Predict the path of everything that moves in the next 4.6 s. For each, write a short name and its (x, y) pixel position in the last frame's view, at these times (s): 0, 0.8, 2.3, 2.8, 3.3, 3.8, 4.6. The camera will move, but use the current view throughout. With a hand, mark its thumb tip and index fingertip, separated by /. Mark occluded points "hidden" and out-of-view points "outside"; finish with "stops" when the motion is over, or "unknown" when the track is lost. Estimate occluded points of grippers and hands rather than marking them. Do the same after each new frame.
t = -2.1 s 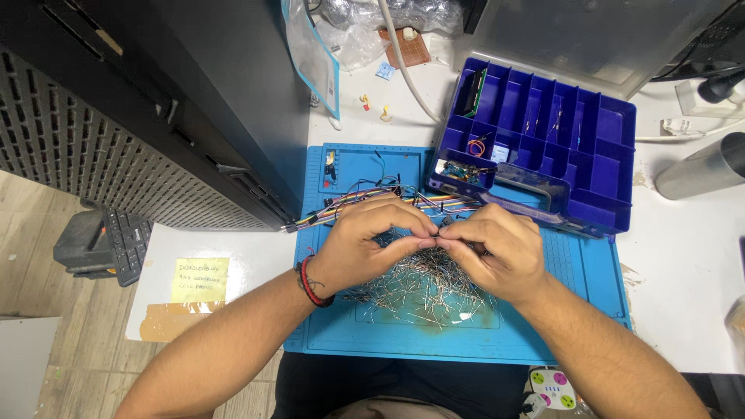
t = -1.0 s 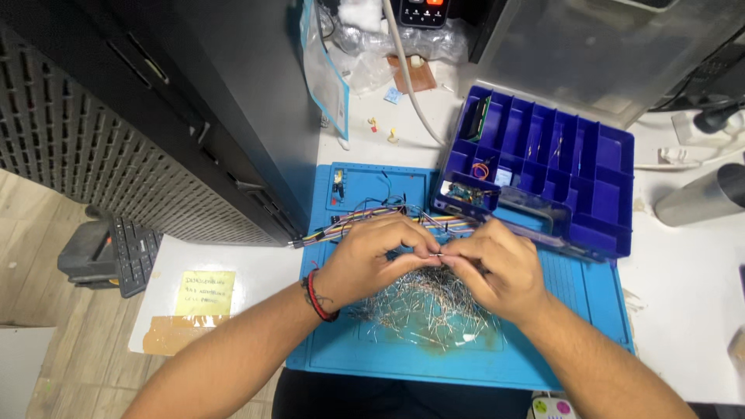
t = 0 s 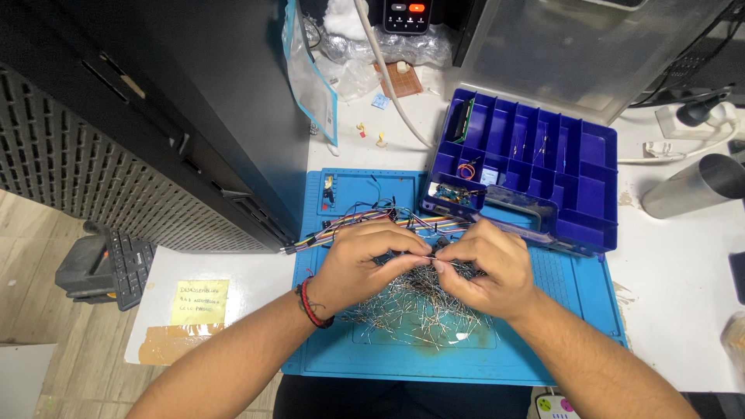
small resistor with wire leads: (432, 257) (433, 257) (427, 247) (427, 248) (428, 249) (429, 253) (544, 139)
left hand: (426, 258)/(429, 252) (425, 255)/(432, 259) (423, 252)/(418, 243) (421, 249)/(424, 247) (424, 252)/(429, 249) (422, 255)/(425, 252) (383, 229)/(403, 222)
right hand: (433, 258)/(436, 257) (432, 255)/(436, 255) (433, 243)/(434, 243) (431, 248)/(433, 245) (434, 249)/(435, 248) (434, 254)/(439, 257) (552, 144)/(557, 146)

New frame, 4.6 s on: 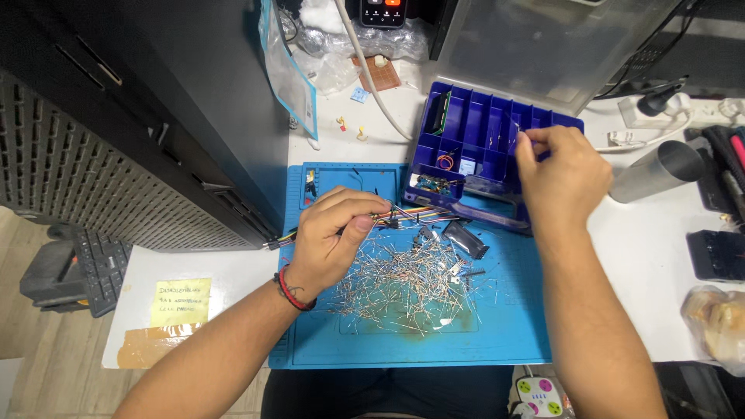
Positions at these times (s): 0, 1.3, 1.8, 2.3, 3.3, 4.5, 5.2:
small resistor with wire leads: hidden (385, 270) (403, 233) (408, 234) (412, 240) stops
left hand: (368, 218)/(386, 212) (360, 202)/(368, 182) (398, 232)/(398, 208) (400, 234)/(407, 230) (407, 242)/(412, 235) (411, 252)/(412, 253) (408, 247)/(411, 243)
right hand: (526, 134)/(530, 136) (387, 275)/(396, 268) (405, 236)/(401, 235) (412, 234)/(413, 230) (418, 239)/(419, 237) (413, 245)/(419, 248) (413, 241)/(416, 242)

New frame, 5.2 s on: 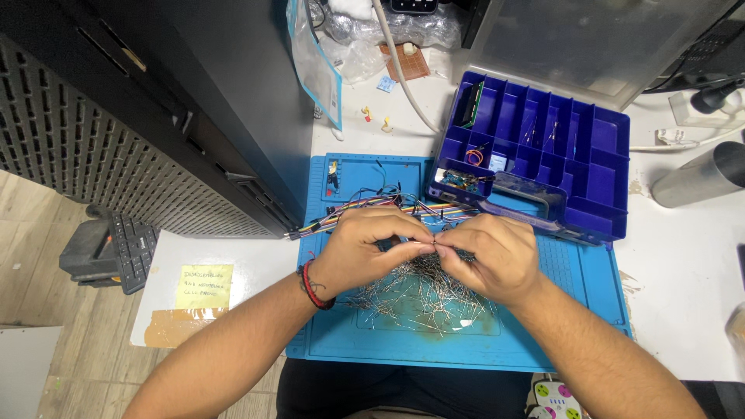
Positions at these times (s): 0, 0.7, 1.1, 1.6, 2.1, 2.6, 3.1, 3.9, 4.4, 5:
small resistor with wire leads: (434, 243) (435, 248) (436, 243) (436, 244) (435, 251) (441, 249) (433, 234) (433, 236) (587, 132) (577, 138)
left hand: (432, 246)/(435, 242) (429, 244)/(437, 246) (431, 247)/(436, 240) (430, 247)/(435, 241) (428, 248)/(431, 249) (431, 249)/(436, 248) (424, 232)/(428, 230) (427, 235)/(431, 230) (426, 232)/(422, 205) (399, 208)/(407, 190)
right hand: (437, 239)/(439, 240) (435, 247)/(440, 250) (438, 241)/(441, 242) (436, 242)/(442, 244) (433, 248)/(441, 254) (439, 247)/(446, 252) (437, 230)/(436, 232) (440, 230)/(436, 235) (592, 127)/(594, 123) (581, 144)/(630, 98)

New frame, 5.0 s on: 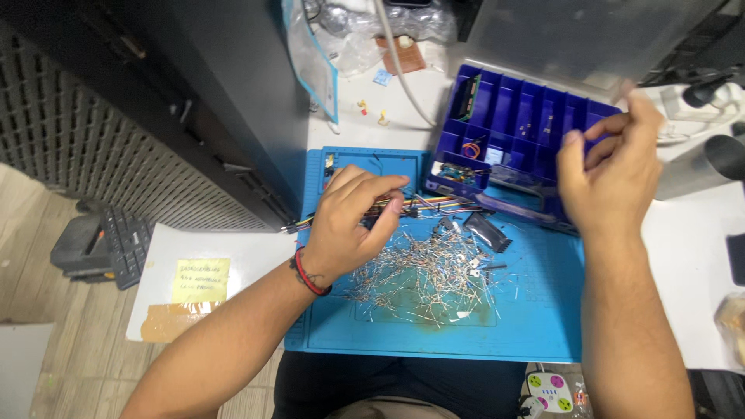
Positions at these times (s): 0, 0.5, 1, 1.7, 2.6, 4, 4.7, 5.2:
small resistor with wire leads: hidden hidden (408, 243) (437, 235) (433, 226) (423, 210) (426, 230) (430, 220)
left hand: (397, 200)/(405, 181) (376, 178)/(382, 161) (397, 192)/(403, 175) (431, 235)/(433, 230) (428, 230)/(431, 216) (413, 211)/(419, 206) (419, 227)/(424, 227) (419, 225)/(423, 221)
right hand: (576, 136)/(624, 90) (395, 277)/(396, 245) (410, 244)/(404, 241) (428, 244)/(441, 238) (440, 221)/(442, 223) (472, 224)/(481, 212) (428, 225)/(430, 222) (434, 220)/(435, 214)

